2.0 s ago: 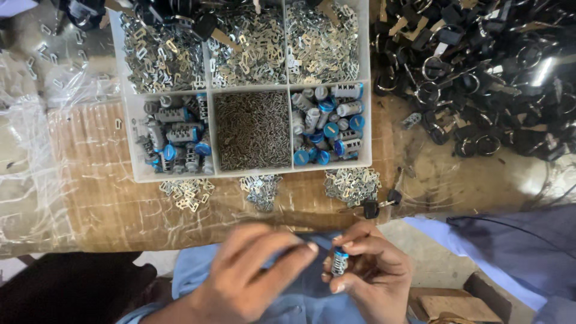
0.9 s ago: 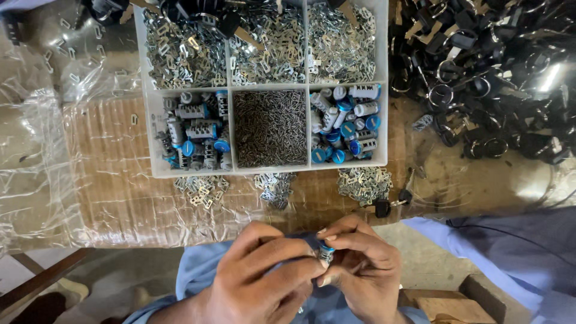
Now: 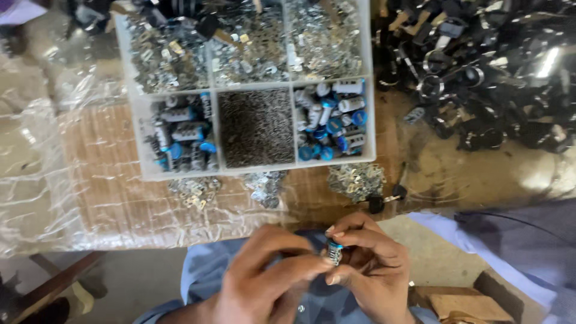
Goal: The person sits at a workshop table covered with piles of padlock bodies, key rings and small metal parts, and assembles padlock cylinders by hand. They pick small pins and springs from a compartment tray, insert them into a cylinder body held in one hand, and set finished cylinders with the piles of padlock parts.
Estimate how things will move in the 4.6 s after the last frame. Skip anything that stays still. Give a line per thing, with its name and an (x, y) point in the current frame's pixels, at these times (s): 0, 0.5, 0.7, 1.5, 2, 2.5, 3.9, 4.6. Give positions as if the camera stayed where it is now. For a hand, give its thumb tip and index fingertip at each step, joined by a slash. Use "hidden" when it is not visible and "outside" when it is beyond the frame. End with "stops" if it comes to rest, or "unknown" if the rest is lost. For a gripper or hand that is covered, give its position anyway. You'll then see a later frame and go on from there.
grey lock cylinder with blue cap: (335, 253) (331, 254) (331, 260) (299, 248) hidden hidden hidden hidden
grey lock cylinder with blue cap: hidden hidden hidden hidden hidden (348, 125) (349, 116) (329, 136)
pair of black-headed keys on a ring: (388, 199) (388, 199) (388, 199) (252, 250) (273, 283) hidden hidden hidden
left hand: (307, 261)/(312, 252) (319, 263)/(322, 256) (325, 279)/(332, 265) (274, 250)/(263, 236) (269, 257)/(281, 240) (288, 148)/(280, 141) (303, 145)/(293, 141) (311, 142)/(305, 134)
right hand: (331, 276)/(341, 238) (326, 274)/(335, 240) (330, 279)/(333, 250) (318, 256)/(321, 238) (322, 249)/(324, 222) (361, 132)/(339, 111) (356, 119)/(356, 108) (327, 147)/(335, 119)

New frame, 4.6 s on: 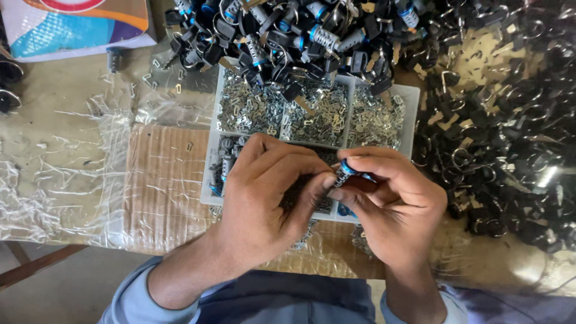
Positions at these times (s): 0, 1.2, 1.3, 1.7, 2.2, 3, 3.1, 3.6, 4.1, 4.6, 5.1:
grey lock cylinder with blue cap: (343, 175) (341, 167) (343, 167) (351, 168) (349, 179) (359, 178) (359, 179) (353, 185) (359, 181) (357, 187) (361, 178)
left hand: (325, 177)/(321, 167) (322, 177)/(316, 165) (322, 181)/(314, 173) (320, 179)/(322, 169) (326, 189)/(332, 180) (328, 189)/(323, 181) (332, 190)/(331, 178) (342, 190)/(341, 181) (331, 186)/(326, 173) (342, 200)/(341, 185) outside/(326, 312)
right hand: (338, 186)/(353, 159) (335, 184)/(349, 153) (336, 184)/(350, 152) (343, 185)/(358, 154) (345, 194)/(358, 168) (352, 193)/(367, 168) (353, 195)/(368, 170) (353, 197)/(366, 176) (354, 197)/(367, 170) (355, 200)/(366, 181) (356, 194)/(371, 172)

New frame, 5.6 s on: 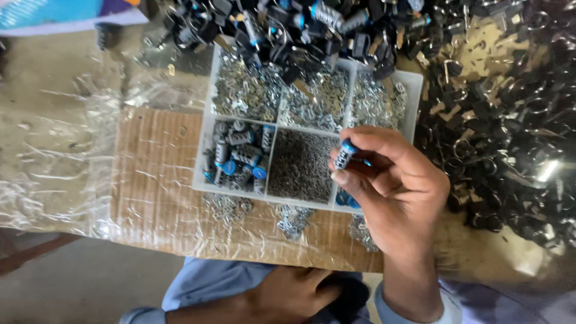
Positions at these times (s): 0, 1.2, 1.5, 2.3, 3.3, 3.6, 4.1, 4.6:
grey lock cylinder with blue cap: (344, 155) (340, 174) (347, 165) (348, 167) (345, 166) (351, 165) (345, 172) (341, 178)
left hand: (315, 295)/(330, 274) (321, 183)/(322, 169) (321, 170)/(315, 160) (320, 175)/(317, 161) (323, 167)/(321, 157) (327, 176)/(323, 167) (332, 185)/(327, 173) (330, 188)/(323, 177)
right hand: (338, 173)/(354, 144) (340, 188)/(350, 166) (341, 181)/(356, 154) (341, 180)/(360, 152) (343, 181)/(358, 156) (345, 179)/(363, 151) (344, 183)/(356, 161) (338, 194)/(351, 167)

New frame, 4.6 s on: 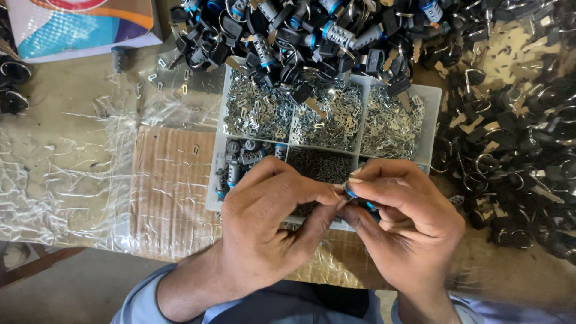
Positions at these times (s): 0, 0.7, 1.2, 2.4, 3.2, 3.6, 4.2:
grey lock cylinder with blue cap: (349, 193) (360, 183) (356, 195) (357, 200) (428, 230) (372, 313) (373, 292)
left hand: (336, 203)/(328, 194) (334, 197)/(336, 184) (336, 195)/(331, 183) (341, 198)/(322, 180) (319, 210)/(327, 197) (501, 129)/(512, 120) (310, 282)/(304, 276)
right hand: (346, 208)/(359, 182) (355, 195)/(372, 165) (351, 202)/(369, 180) (353, 207)/(371, 194) (401, 244)/(437, 213) (366, 320)/(388, 299) (368, 309)/(386, 288)

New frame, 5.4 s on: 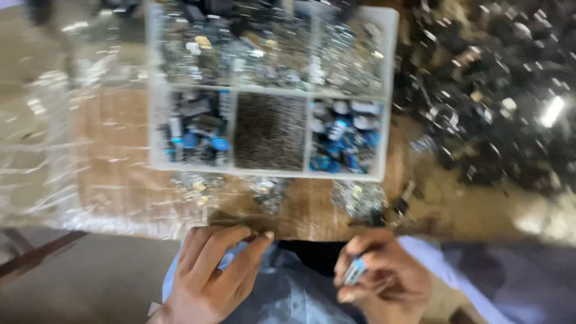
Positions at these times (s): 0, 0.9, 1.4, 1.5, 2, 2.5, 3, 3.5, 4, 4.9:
grey lock cylinder with blue cap: (355, 271) (309, 259) (320, 258) (318, 259) (327, 259) (304, 291) (359, 277) (329, 267) (309, 268) (322, 268)
left hand: (253, 250)/(262, 239) (248, 256)/(258, 237) (267, 245)/(273, 234) (262, 249)/(269, 238) (314, 263)/(312, 258) (304, 289)/(304, 268) (321, 243)/(323, 219) (278, 251)/(281, 244) (289, 273)/(293, 265) (270, 258)/(269, 250)
right hand: (344, 285)/(368, 256) (303, 277)/(315, 242) (311, 275)/(326, 244) (308, 276)/(323, 244) (316, 279)/(330, 245) (309, 294)/(316, 271) (348, 292)/(366, 263) (320, 283)/(334, 252) (303, 285)/(312, 257) (314, 283)/(327, 250)

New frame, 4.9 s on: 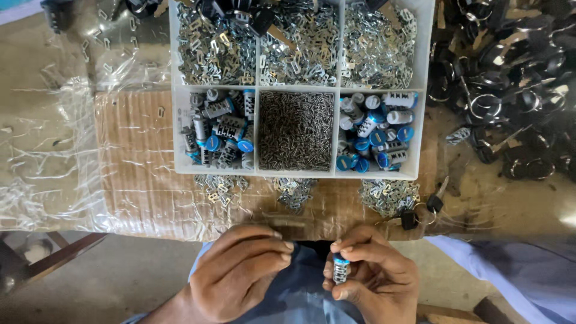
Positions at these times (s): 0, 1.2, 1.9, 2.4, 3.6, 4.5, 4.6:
grey lock cylinder with blue cap: (340, 269) (366, 275) (373, 263) (343, 257) (323, 280) (338, 257) (339, 265)
left hand: (285, 260)/(284, 253) (338, 242)/(344, 204) (314, 259)/(330, 240) (328, 272)/(326, 267) (277, 238)/(255, 191) (318, 272)/(315, 269) (321, 267)/(317, 264)
right hand: (331, 285)/(345, 251) (358, 292)/(376, 263) (366, 282)/(383, 251) (338, 278)/(348, 245) (315, 290)/(321, 261) (333, 278)/(341, 242) (335, 282)/(343, 246)

